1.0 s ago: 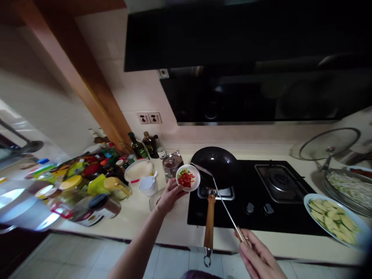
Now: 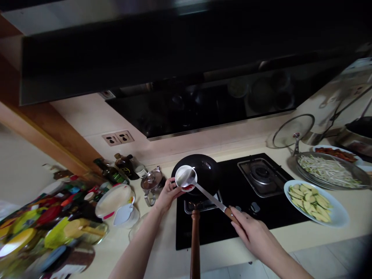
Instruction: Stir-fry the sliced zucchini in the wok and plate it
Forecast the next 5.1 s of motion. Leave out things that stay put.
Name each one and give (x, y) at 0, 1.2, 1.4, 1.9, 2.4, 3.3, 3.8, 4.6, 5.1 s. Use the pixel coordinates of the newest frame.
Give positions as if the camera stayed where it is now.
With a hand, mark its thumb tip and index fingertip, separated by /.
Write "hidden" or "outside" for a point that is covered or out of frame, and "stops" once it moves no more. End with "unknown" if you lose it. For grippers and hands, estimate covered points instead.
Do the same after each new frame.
metal spatula with wooden handle: (209, 197) (218, 197) (215, 197) (213, 199) (213, 198) (218, 198) (220, 197) (207, 186) (211, 201)
small white bowl with striped outside: (186, 178) (191, 172) (189, 172) (190, 169) (187, 168) (188, 171) (189, 168) (122, 238) (108, 262)
chopped red chilies and aromatics: (187, 187) (201, 188) (205, 189) (205, 189) (205, 189) (205, 189) (205, 189) (191, 183) (189, 188)
left hand: (182, 187)/(176, 180) (189, 181)/(185, 169) (188, 177)/(182, 169) (186, 172)/(181, 167) (181, 173)/(178, 166) (183, 176)/(178, 168) (185, 178)/(179, 165) (120, 253)/(119, 248) (111, 268)/(111, 260)
right hand: (234, 222)/(227, 210) (243, 222)/(234, 206) (238, 224)/(230, 207) (236, 222)/(228, 206) (235, 223)/(229, 206) (238, 223)/(226, 212) (242, 220)/(229, 211) (218, 197)/(213, 192) (233, 217)/(228, 207)

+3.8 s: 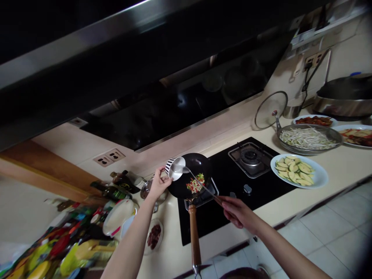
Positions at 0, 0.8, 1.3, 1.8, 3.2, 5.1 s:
metal spatula with wooden handle: (205, 188) (195, 180) (201, 193) (203, 192) (197, 190) (198, 183)
small white bowl with striped outside: (176, 168) (126, 247) (121, 273) (120, 269) stops
clear glass bowl: (153, 236) (153, 236) (153, 236) (150, 238) (177, 176) (157, 232)
chopped red chilies and aromatics: (195, 184) (183, 182) (181, 186) (180, 187) (190, 183) (183, 181)
red meat slices: (153, 236) (153, 236) (153, 236) (152, 238) (177, 180) (185, 180)
left hand: (172, 178)/(166, 168) (128, 260)/(126, 256) (126, 277)/(125, 271) (147, 250)/(151, 247) (176, 186)/(169, 175) (155, 247)/(152, 243)
right hand: (224, 202)/(216, 197) (206, 187)/(202, 184) (218, 202)/(216, 195) (217, 207)/(216, 197) (217, 207)/(209, 196) (218, 196)/(212, 190)

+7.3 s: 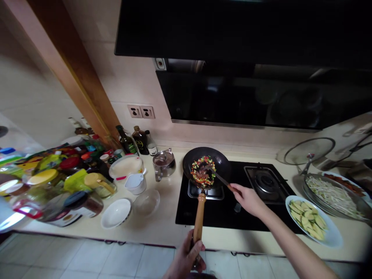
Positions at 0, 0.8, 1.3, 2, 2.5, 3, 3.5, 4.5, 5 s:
metal spatula with wooden handle: (221, 179) (222, 183) (222, 183) (221, 184) (227, 186) (229, 184) (226, 183) (225, 184) (226, 180)
red meat slices: (202, 171) (201, 173) (200, 175) (198, 177) (202, 181) (203, 176) (205, 177) (205, 178) (204, 170)
left hand: (201, 239)/(201, 234) (210, 254)/(204, 242) (219, 265)/(209, 247) (217, 266)/(209, 239) (218, 264)/(206, 236) (218, 264)/(206, 235) (217, 266)/(205, 235) (216, 267)/(206, 235) (216, 267)/(208, 236)

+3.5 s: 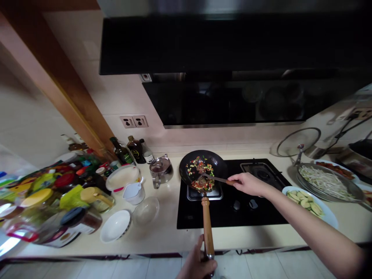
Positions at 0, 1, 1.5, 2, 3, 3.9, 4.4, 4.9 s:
metal spatula with wooden handle: (221, 180) (221, 182) (220, 177) (217, 173) (225, 189) (220, 177) (226, 178) (228, 185)
red meat slices: (201, 177) (200, 178) (199, 171) (203, 180) (201, 177) (201, 168) (202, 173) (201, 175)
right hand: (229, 182)/(221, 180) (233, 186)/(224, 182) (234, 184)/(227, 182) (227, 181)/(221, 177) (237, 193)/(228, 189) (235, 185)/(227, 180) (238, 185)/(230, 181) (240, 188)/(231, 184)

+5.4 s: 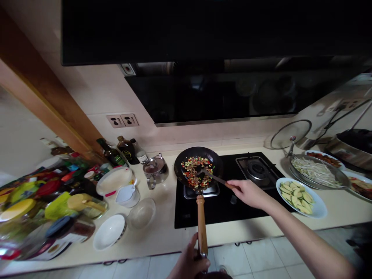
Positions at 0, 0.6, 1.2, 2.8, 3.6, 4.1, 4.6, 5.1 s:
metal spatula with wooden handle: (219, 180) (211, 176) (211, 177) (213, 191) stops
pale blue oval plate: (301, 198) (301, 198) (301, 198) (304, 200) (299, 206) (273, 183) (209, 157) (206, 150)
sliced zucchini: (297, 197) (297, 197) (297, 197) (300, 198) (293, 205) (268, 183) (205, 162) (199, 171)
left hand: (210, 258)/(200, 232) (209, 259)/(199, 232) (211, 260)/(201, 231) (196, 241)/(196, 240) unknown
right hand: (230, 186)/(221, 182) (227, 185)/(220, 180) (228, 185)/(220, 181) (304, 210)/(304, 205) (307, 224)/(309, 218) (287, 197)/(288, 191) (216, 153)/(215, 149) (219, 149)/(219, 146)

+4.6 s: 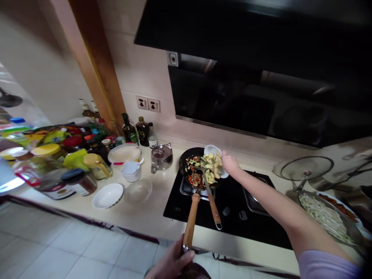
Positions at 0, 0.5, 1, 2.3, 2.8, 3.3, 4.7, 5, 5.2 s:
metal spatula with wooden handle: (210, 197) (210, 197) (210, 197) (210, 197) (210, 193) (221, 202) (223, 191) (226, 164) (228, 162)
pale blue oval plate: (216, 161) (215, 153) (220, 151) hidden (285, 217) stops
sliced zucchini: (210, 166) (202, 172) (202, 172) (202, 172) (202, 172) (202, 172) (198, 172) (198, 163) (198, 164)
left hand: (194, 251)/(195, 236) (206, 174)/(208, 163) (203, 159)/(205, 158) (193, 202)/(189, 198) (195, 229)/(192, 225) (187, 231)/(187, 226) (191, 228)/(191, 228) (190, 230)/(190, 229) (188, 230)/(190, 228)

